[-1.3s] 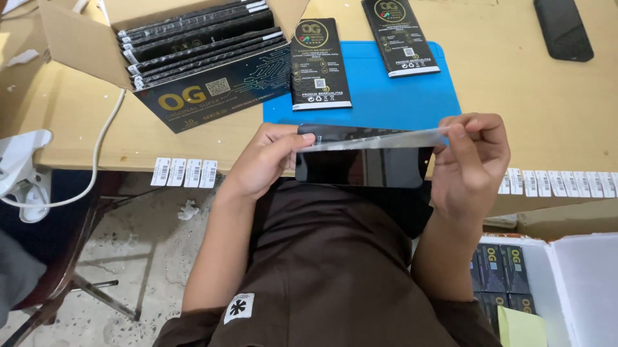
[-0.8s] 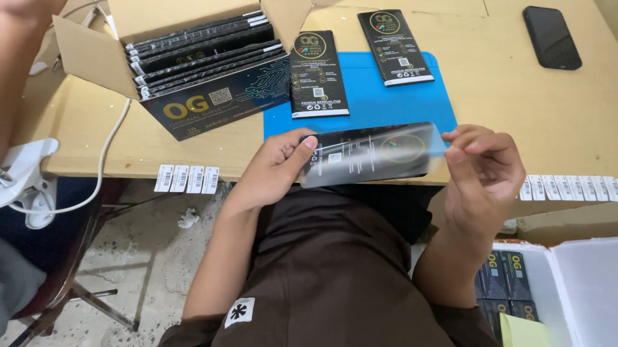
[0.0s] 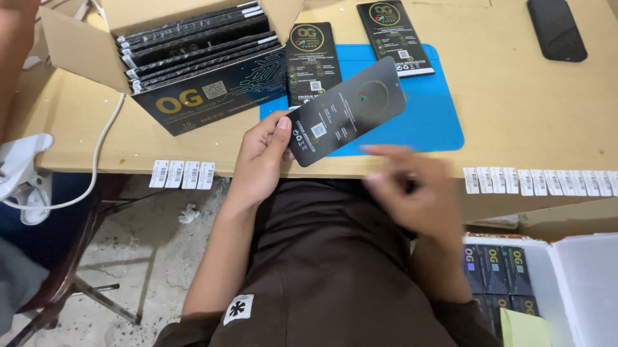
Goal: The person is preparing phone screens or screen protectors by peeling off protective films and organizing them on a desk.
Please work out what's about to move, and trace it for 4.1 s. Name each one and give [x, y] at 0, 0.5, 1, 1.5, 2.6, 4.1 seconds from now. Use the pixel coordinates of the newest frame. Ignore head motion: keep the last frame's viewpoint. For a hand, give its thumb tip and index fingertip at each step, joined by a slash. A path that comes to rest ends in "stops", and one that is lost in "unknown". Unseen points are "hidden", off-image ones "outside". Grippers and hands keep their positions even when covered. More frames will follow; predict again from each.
phone screen with orange flex cable: [346, 112] [351, 120] [346, 123] [369, 185] [117, 185] [348, 138]
white barcode sticker: [206, 175] [206, 175] [206, 175] [206, 175] [236, 144] [355, 142]
left hand: [284, 120]/[305, 115] [296, 130]/[316, 112] [290, 134]/[311, 119] [317, 173]/[335, 157] [115, 214]/[102, 186] [332, 152]/[341, 133]
right hand: [371, 174]/[367, 149] [329, 183]/[330, 133] [384, 156]/[402, 104] [425, 181]/[436, 169] [232, 149]/[242, 148] [369, 139]/[394, 105]

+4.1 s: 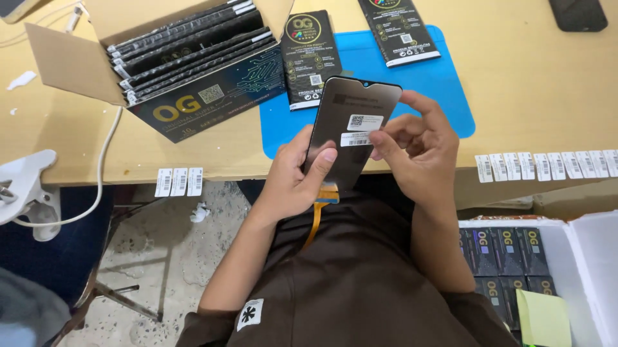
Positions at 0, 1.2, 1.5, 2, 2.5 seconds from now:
phone screen with orange flex cable: [350, 135] [500, 120] [476, 120] [545, 94] [481, 116]
black OG packaging sleeve: [310, 59] [325, 137] [318, 129] [349, 167] [355, 160]
white barcode sticker: [356, 139] [509, 135] [485, 132] [550, 108] [477, 132]
left hand: [333, 151]/[342, 130] [325, 187]/[329, 166] [358, 142]/[307, 90] [361, 198]/[369, 129] [369, 177]/[367, 124]
right hand: [371, 134]/[396, 97] [523, 133]/[526, 123] [501, 127]/[539, 80] [565, 101]/outside [489, 119]/[587, 100]

